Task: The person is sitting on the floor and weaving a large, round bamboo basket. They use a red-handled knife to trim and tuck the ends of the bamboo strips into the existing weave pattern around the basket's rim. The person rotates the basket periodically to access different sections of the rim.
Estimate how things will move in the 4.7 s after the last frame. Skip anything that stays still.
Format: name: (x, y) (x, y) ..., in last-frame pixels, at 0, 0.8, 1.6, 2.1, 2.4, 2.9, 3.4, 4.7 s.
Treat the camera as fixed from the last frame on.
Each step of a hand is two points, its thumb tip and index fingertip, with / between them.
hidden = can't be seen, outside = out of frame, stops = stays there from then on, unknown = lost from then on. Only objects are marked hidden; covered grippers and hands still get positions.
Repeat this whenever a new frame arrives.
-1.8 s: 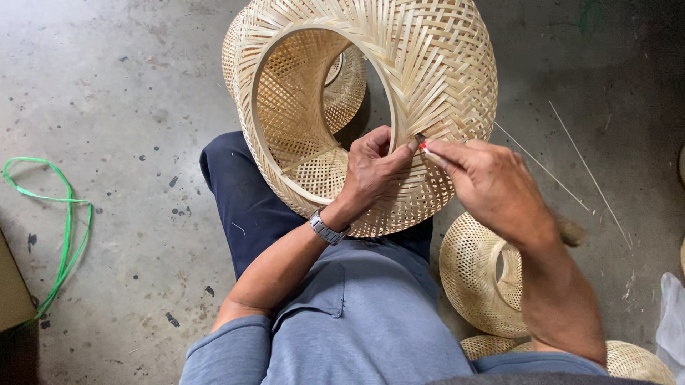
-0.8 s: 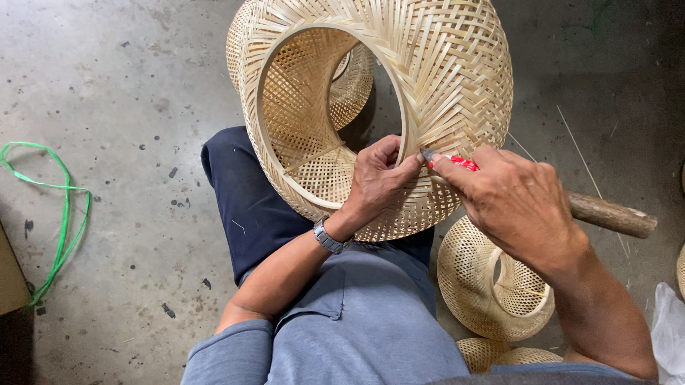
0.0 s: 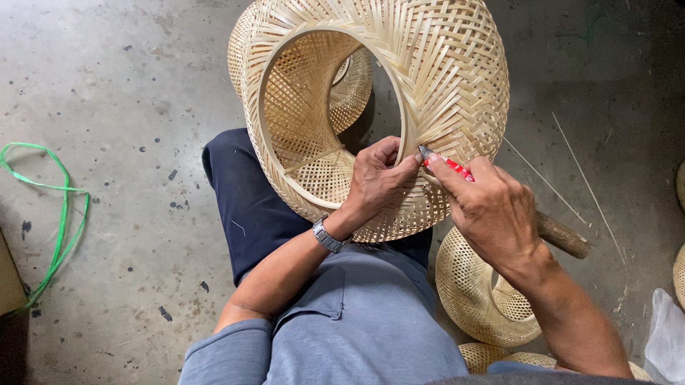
large woven bamboo basket: (375, 109) (378, 108) (379, 109) (379, 109) (379, 110) (381, 98) (386, 106) (398, 112)
small red glue bottle: (449, 166) (452, 162) (450, 165) (434, 174) (434, 179) (435, 165) (432, 162) (500, 180)
wooden-handled knife: (548, 228) (549, 229) (551, 232) (546, 186) (539, 187) (541, 180) (544, 184) hidden
left hand: (417, 156)/(419, 156) (418, 154)/(419, 153) (415, 155)/(420, 144) (412, 158)/(418, 143) (411, 158)/(419, 134) (410, 154)/(416, 142) (410, 154)/(417, 143) (421, 165)/(420, 155)
right hand: (455, 188)/(430, 160) (449, 184)/(435, 157) (442, 186)/(433, 160) (436, 182)/(424, 143) (434, 184)/(422, 148) (433, 178)/(420, 137) (430, 178)/(423, 143) (470, 174)/(513, 128)

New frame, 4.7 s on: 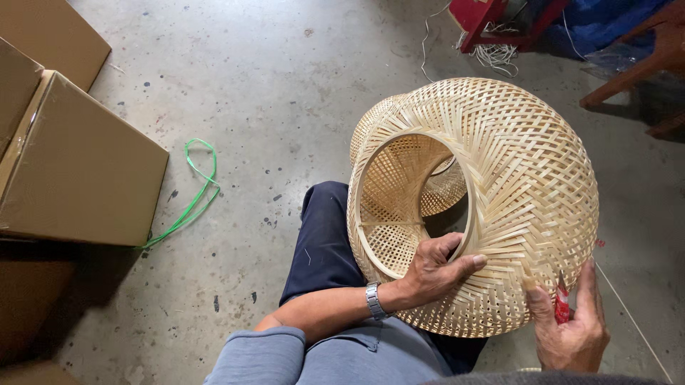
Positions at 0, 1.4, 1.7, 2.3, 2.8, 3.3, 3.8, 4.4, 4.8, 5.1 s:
large woven bamboo basket: (473, 207) (465, 202) (466, 203) (468, 203) (460, 193) (462, 196) (462, 196) (466, 195) (468, 196) (472, 197)
small red glue bottle: (562, 306) (540, 303) (546, 316) (566, 298) (529, 326) (500, 309) (517, 310) (507, 279) (487, 243) (495, 256)
wooden-handled knife: hidden hidden hidden hidden hidden (570, 372) (563, 355) (555, 335) (550, 322) (556, 337)
left hand: (481, 260)/(483, 251) (473, 235)/(472, 231) (473, 247)/(475, 223) (473, 225)/(488, 226) (484, 262)/(492, 257) (486, 265)/(484, 263) (485, 271)/(481, 266) (479, 271)/(478, 263) (482, 280)/(474, 271) (449, 184)/(471, 187)
right hand: (528, 286)/(590, 261) (497, 286)/(563, 258) (503, 297)/(566, 269) (516, 277)/(593, 251) (499, 299)/(541, 284) (476, 302)/(507, 273) (492, 295)/(514, 269) (486, 264)/(506, 258) (481, 245)/(497, 245) (492, 255)/(501, 263)

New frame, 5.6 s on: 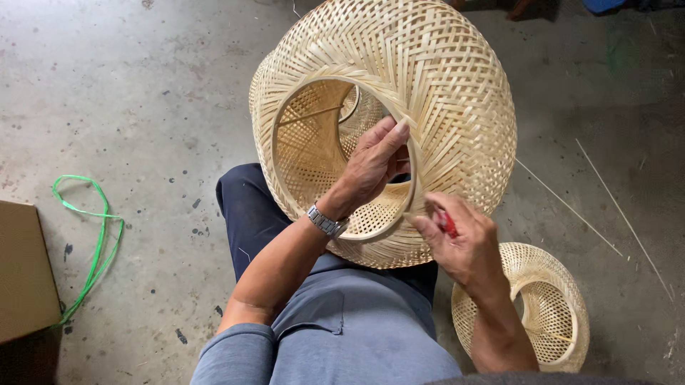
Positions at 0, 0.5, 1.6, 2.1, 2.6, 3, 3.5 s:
small red glue bottle: (446, 222) hidden (443, 189) (439, 186) (443, 189) (474, 191) (506, 201)
wooden-handled knife: hidden hidden (563, 250) (575, 246) (574, 249) (571, 264) hidden
left hand: (398, 124)/(415, 128) (413, 167)/(421, 134) (421, 187)/(428, 156) (422, 186)/(428, 155) (421, 186)/(429, 158) (416, 174)/(426, 162) (427, 173)/(431, 159)
right hand: (415, 219)/(424, 199) (473, 197)/(468, 164) (438, 210)/(449, 179) (442, 203)/(445, 182) (445, 207)/(448, 183) (462, 200)/(472, 172) (473, 182)/(491, 167)

